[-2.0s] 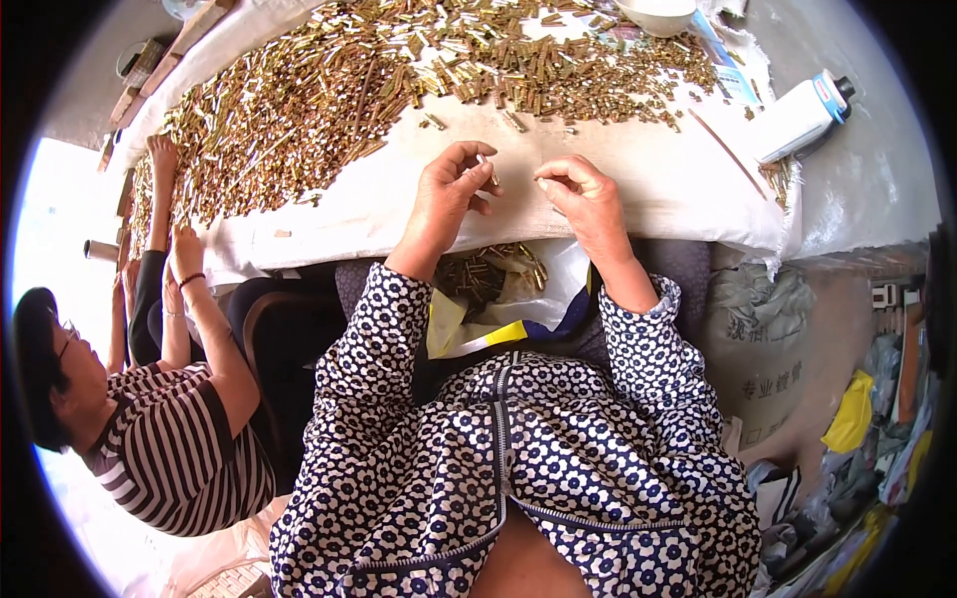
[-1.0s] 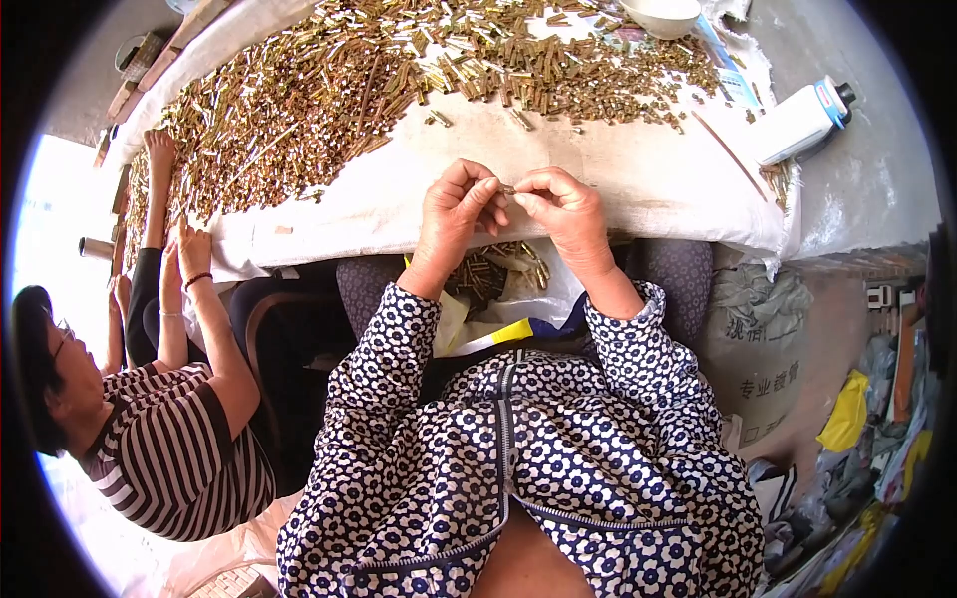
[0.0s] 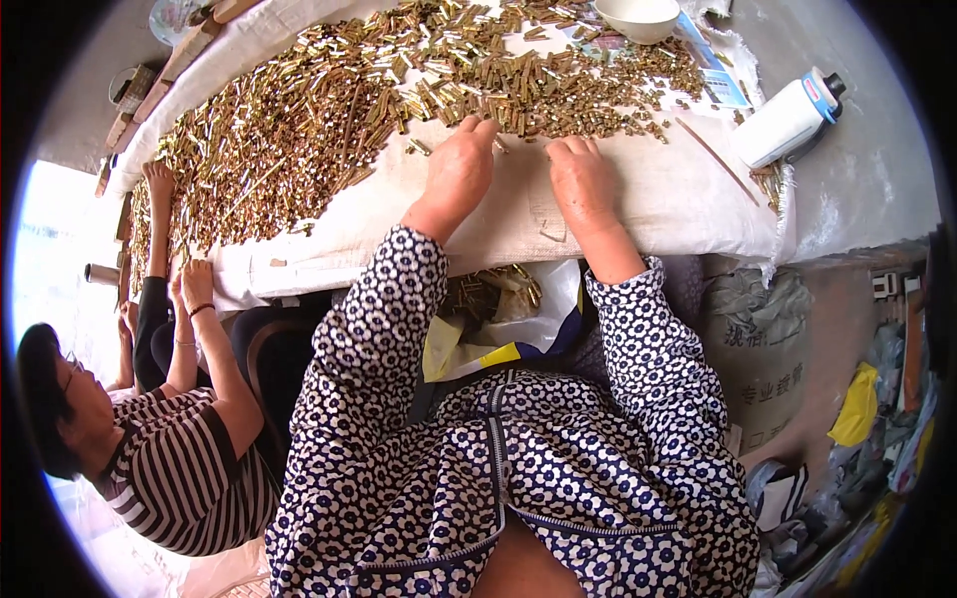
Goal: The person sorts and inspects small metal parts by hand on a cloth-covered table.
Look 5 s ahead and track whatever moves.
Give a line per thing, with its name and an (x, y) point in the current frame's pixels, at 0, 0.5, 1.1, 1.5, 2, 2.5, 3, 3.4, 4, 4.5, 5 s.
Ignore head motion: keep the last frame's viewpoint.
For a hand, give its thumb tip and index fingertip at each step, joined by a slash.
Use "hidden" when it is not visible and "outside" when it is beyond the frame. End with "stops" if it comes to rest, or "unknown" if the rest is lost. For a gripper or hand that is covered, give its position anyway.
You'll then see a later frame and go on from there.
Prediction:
brass-colored metal sleeve bolt: (498, 144) (480, 184) (477, 211) (480, 214) hidden hidden hidden hidden hidden hidden hidden
brass-colored metal sleeve bolt: (420, 147) (420, 147) (420, 147) (420, 147) (420, 147) (420, 147) (453, 178) (462, 209) (478, 218) hidden hidden
left hand: (484, 143)/(491, 133) (473, 191)/(473, 180) (475, 214)/(474, 210) (473, 215)/(475, 212) (497, 226)/(498, 216) (440, 169)/(447, 164) (441, 176)/(441, 171) (460, 217)/(463, 207) (471, 221)/(468, 216) (495, 224)/(498, 223) (502, 242)/(502, 225)
right hand: (559, 160)/(554, 152) (544, 185)/(536, 183) (508, 210)/(505, 198) (502, 218)/(499, 208) (522, 218)/(516, 207) (556, 158)/(551, 149) (543, 178)/(539, 172) (500, 213)/(498, 204) (499, 220)/(497, 209) (516, 226)/(507, 214) (535, 212)/(530, 201)

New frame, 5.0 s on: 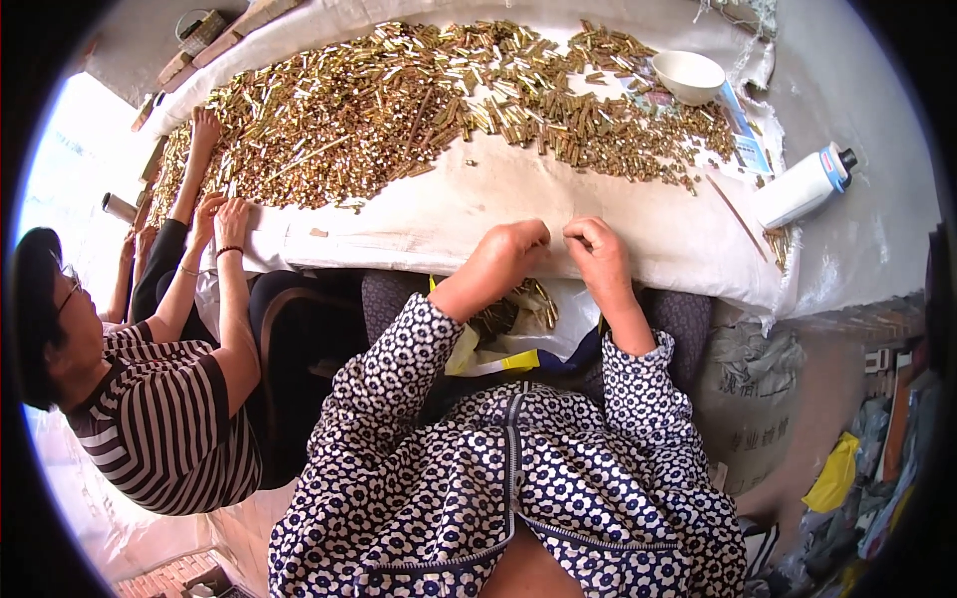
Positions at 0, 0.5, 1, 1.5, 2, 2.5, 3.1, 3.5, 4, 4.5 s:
bunch of brass-colored metal sleeves: (508, 82) (508, 82) (508, 82) (508, 82) (508, 82) (508, 82) (530, 78) (542, 122) (518, 165) (511, 164)
left hand: (541, 262)/(544, 246) (482, 153)/(478, 138) (502, 145)/(483, 129) (489, 150)/(471, 128) (532, 161)/(518, 133) (471, 52)/(451, 38) (512, 50)/(501, 41) (535, 97)/(533, 78) (523, 140)/(520, 125) (515, 169)/(499, 141)
right hand: (572, 241)/(570, 230) (602, 246)/(603, 236) (610, 247)/(612, 238) (610, 252)/(611, 243) (611, 252)/(611, 244) (590, 97)/(600, 81) (569, 60)/(581, 55) (545, 98)/(557, 84) (529, 159)/(543, 135) (517, 186)/(525, 156)

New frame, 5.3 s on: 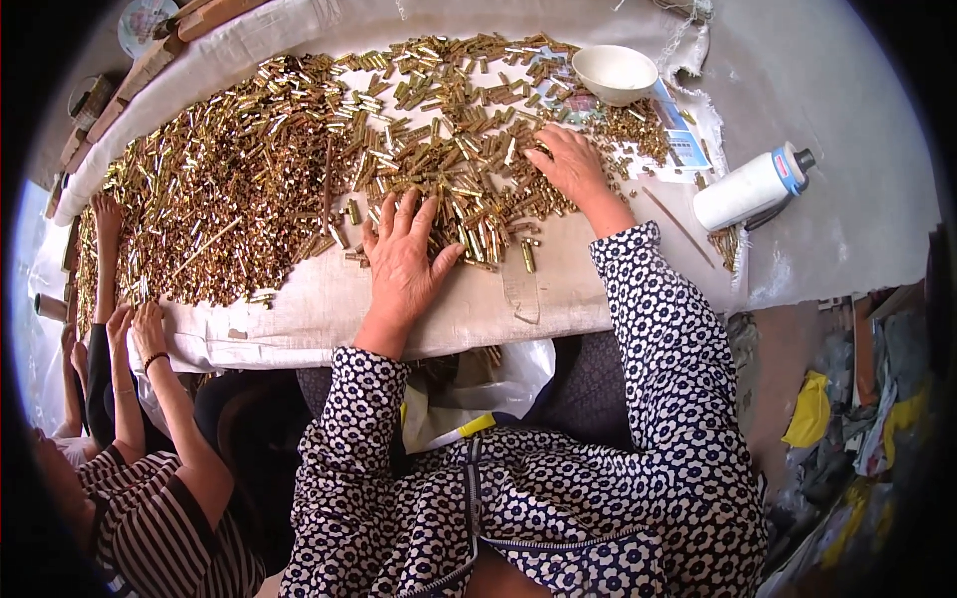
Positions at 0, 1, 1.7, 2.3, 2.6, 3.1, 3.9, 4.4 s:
left hand: (460, 245)/(430, 197) (463, 231)/(430, 185) (489, 276)/(491, 264) (477, 291)/(473, 284) (476, 297)/(473, 293) (473, 290)/(474, 285) (465, 266)/(472, 260) (465, 250)/(466, 244)
right hand: (527, 155)/(536, 133) (583, 224)/(582, 211) (589, 219)/(586, 211) (508, 286)/(503, 274) (499, 293)/(495, 280) (504, 294)/(498, 286) (581, 230)/(584, 213) (578, 229)/(578, 225)

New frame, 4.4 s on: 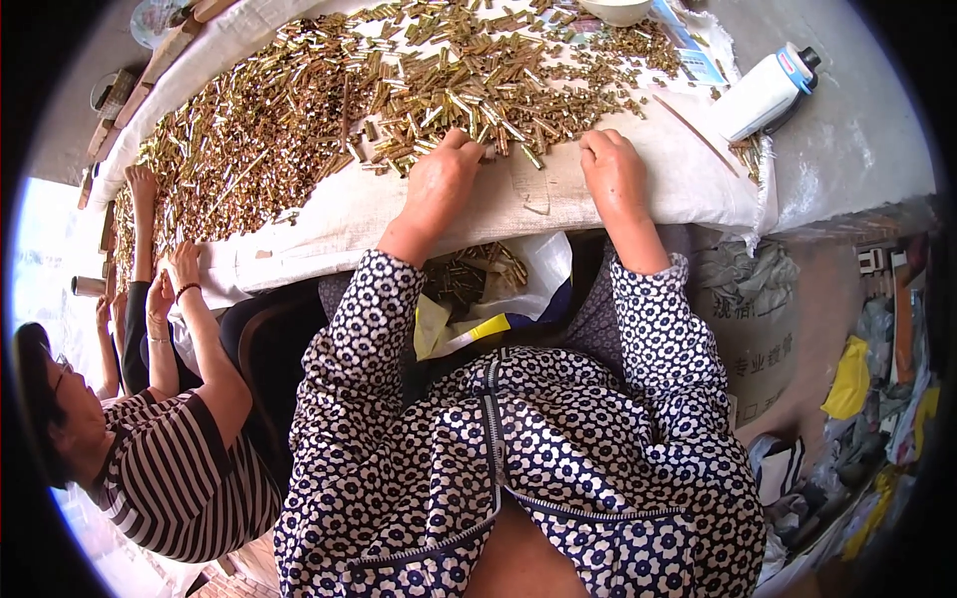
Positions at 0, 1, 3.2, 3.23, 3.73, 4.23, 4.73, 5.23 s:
brass-colored metal sleeve bolt: (487, 154) (474, 189) hidden hidden hidden hidden hidden hidden
brass-colored metal sleeve bolt: hidden (531, 155) (531, 155) (531, 155) (500, 162) (466, 171) (473, 186) (482, 193)
small metal nut: hidden hidden hidden hidden hidden hidden (515, 185) (496, 192)
left hand: (474, 165)/(474, 160) (473, 193)/(473, 190) (500, 193)/(501, 187) (502, 188)/(505, 181) (507, 168)/(515, 155) (467, 171)/(471, 158) (463, 178)/(464, 177) (466, 183)/(468, 185)
right hand: (590, 147)/(590, 143) (536, 190)/(532, 186) (577, 161)/(575, 148) (579, 157)/(578, 143) (588, 137)/(587, 131) (561, 162)/(555, 154) (525, 186)/(523, 178) (503, 196)/(499, 185)

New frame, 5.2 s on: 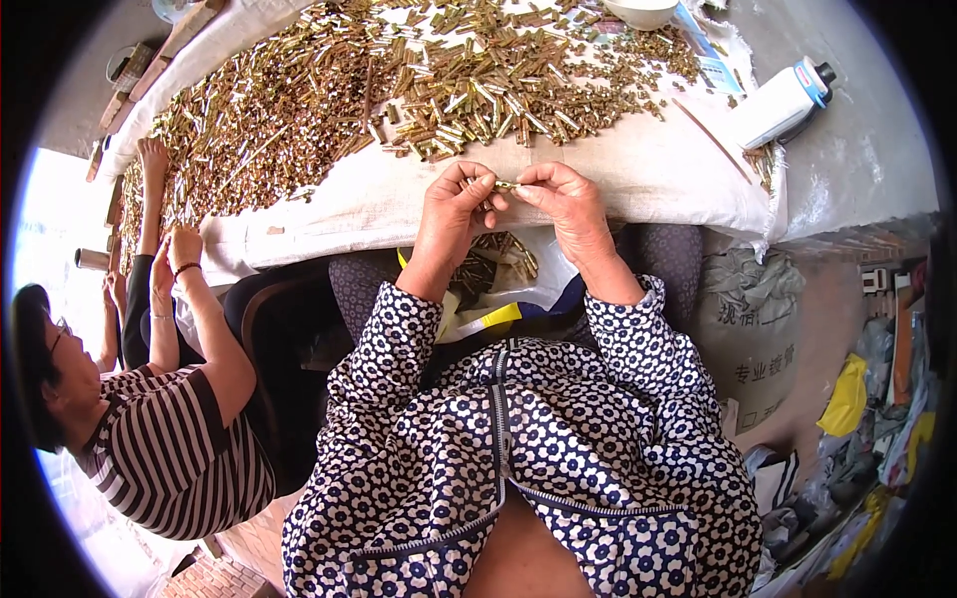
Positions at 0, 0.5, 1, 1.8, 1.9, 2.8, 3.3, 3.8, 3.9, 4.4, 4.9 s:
left hand: (487, 175)/(489, 177) (490, 175)/(491, 178) (519, 196)/(521, 190) (526, 138)/(533, 113) (511, 132)/(521, 108) (507, 137)/(515, 130) (507, 107)/(506, 104) (509, 124)/(514, 118) (509, 129)/(513, 125) (507, 184)/(512, 169) (508, 183)/(508, 180)
right hand: (523, 191)/(520, 179) (523, 192)/(520, 180) (544, 198)/(541, 189) (555, 145)/(554, 125) (539, 145)/(537, 134) (598, 146)/(594, 140) (586, 158)/(581, 149) (581, 158)/(576, 148) (579, 159)/(575, 150) (543, 180)/(541, 173) (539, 187)/(536, 178)

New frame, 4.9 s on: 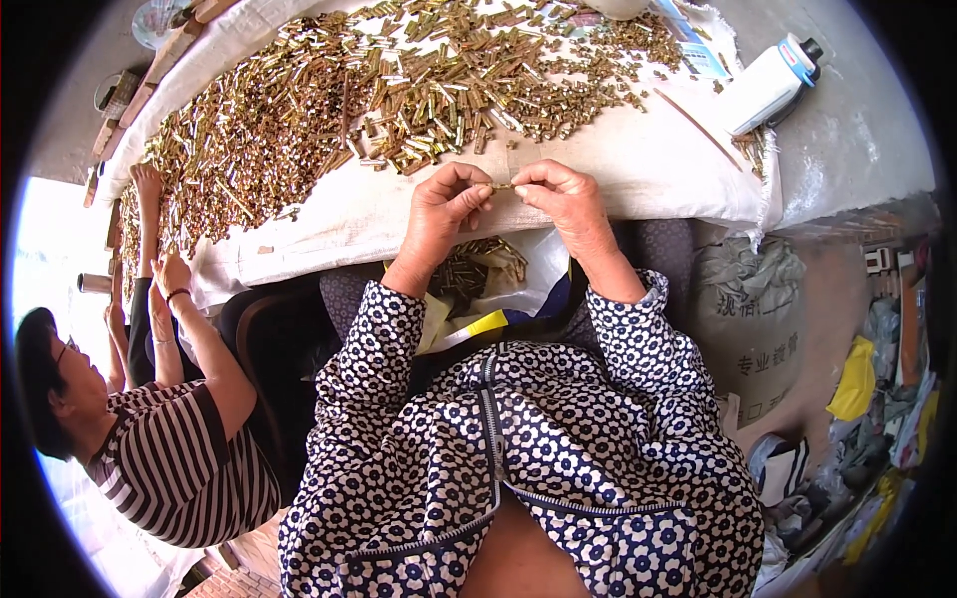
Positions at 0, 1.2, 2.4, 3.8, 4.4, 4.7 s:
left hand: (488, 190)/(487, 186) (507, 189)/(509, 186) (484, 142)/(482, 129) (500, 195)/(498, 191) (503, 222)/(497, 219) (466, 144)/(456, 136)
right hand: (520, 192)/(516, 182) (528, 158)/(522, 151) (543, 163)/(540, 157) (523, 195)/(518, 193) (517, 154)/(506, 147) (518, 156)/(512, 154)

